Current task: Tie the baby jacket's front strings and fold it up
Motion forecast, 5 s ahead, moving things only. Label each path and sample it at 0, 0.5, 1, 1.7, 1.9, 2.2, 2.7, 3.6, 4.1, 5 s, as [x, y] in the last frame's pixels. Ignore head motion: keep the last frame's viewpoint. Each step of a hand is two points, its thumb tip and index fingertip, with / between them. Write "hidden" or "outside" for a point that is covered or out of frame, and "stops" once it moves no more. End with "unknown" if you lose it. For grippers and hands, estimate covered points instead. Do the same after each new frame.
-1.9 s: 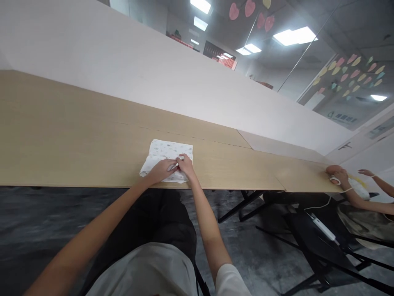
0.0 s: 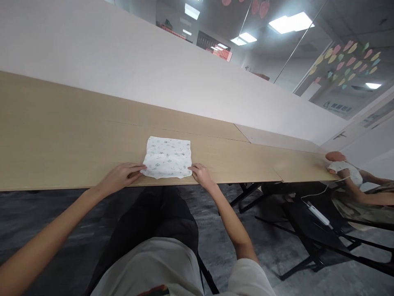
white patterned baby jacket: [167, 158] [168, 156] [167, 153] [168, 152] [166, 151] [165, 152] [164, 153] [164, 153] [164, 152] [166, 143]
left hand: [143, 174]/[147, 170] [138, 164]/[148, 162] unknown
right hand: [193, 171]/[187, 170] [195, 163]/[191, 165] [189, 146]/[187, 145] [190, 146]/[195, 141] [189, 147]/[193, 141] [188, 147]/[188, 145] [184, 149]/[185, 146] [187, 148]/[187, 147] [182, 146]/[182, 146] [194, 115]/[199, 120]

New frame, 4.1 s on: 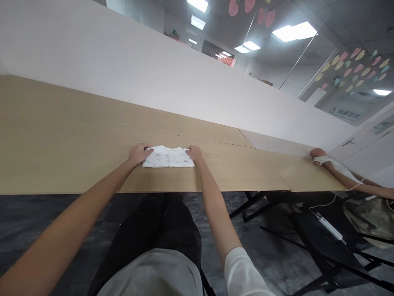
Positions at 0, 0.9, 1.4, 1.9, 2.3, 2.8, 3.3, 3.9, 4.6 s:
white patterned baby jacket: [169, 157] [171, 148] [168, 163] [168, 164] [167, 165] stops
left hand: [153, 149]/[152, 149] [153, 125]/[145, 116] [133, 147]/[125, 144] [119, 146]/[110, 143] [110, 146]/[108, 144] [150, 143]/[150, 142] [172, 152]/[172, 151] stops
right hand: [186, 151]/[187, 151] [200, 121]/[204, 125] [196, 154]/[202, 154] [209, 153]/[211, 153] [219, 159]/[216, 157] unknown

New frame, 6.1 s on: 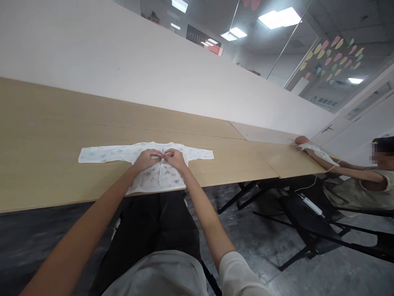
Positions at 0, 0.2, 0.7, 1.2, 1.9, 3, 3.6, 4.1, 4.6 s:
left hand: [163, 158]/[163, 158] [164, 158]/[164, 158] [165, 161]/[162, 165] [163, 169]/[161, 170] [165, 165]/[162, 166] [162, 163]/[164, 155] [160, 152]/[163, 146] stops
right hand: [164, 156]/[163, 154] [165, 157]/[163, 154] [168, 158]/[167, 153] [166, 169]/[162, 165] [168, 166]/[164, 162] [171, 162]/[168, 156] [166, 152]/[163, 148] stops

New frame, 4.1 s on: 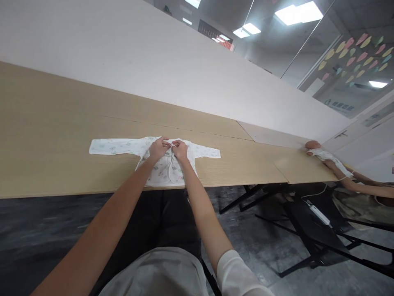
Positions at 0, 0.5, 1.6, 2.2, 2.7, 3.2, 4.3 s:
left hand: [169, 146]/[169, 140] [168, 146]/[170, 142] [165, 147]/[168, 141] [168, 153]/[169, 153] stops
right hand: [174, 148]/[171, 144] [172, 146]/[170, 142] [174, 147]/[171, 146] [170, 150]/[170, 153] stops

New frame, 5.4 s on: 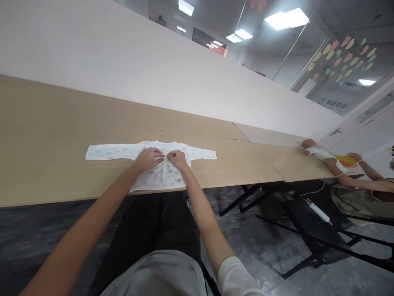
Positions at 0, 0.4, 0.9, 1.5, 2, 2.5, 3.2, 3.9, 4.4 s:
left hand: [163, 159]/[164, 160] [166, 166]/[165, 168] [168, 167]/[166, 169] [167, 164]/[165, 166] [167, 163]/[165, 166] [165, 165]/[163, 167] [167, 162]/[168, 163] [156, 155]/[153, 151] [140, 149]/[136, 148]
right hand: [169, 157]/[166, 158] [164, 167]/[166, 168] [171, 167]/[169, 166] [169, 165]/[166, 162] [168, 166]/[164, 161] [166, 166]/[167, 161] [167, 175]/[166, 177] [171, 164]/[169, 162] [186, 150]/[186, 148]

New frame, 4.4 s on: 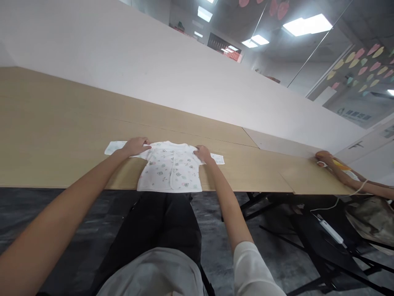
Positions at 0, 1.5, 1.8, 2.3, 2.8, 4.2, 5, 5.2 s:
left hand: [152, 147]/[149, 146] [110, 165]/[117, 164] [110, 163]/[117, 156] [114, 160]/[116, 155] [113, 160]/[103, 151] [113, 159]/[105, 152] [148, 144]/[143, 135] [175, 156]/[174, 152]
right hand: [195, 152]/[194, 149] [221, 171]/[218, 170] [229, 171]/[226, 167] [232, 167]/[227, 167] [225, 169]/[224, 167] [160, 163]/[159, 158] [189, 168]/[187, 167] [182, 158]/[181, 159]

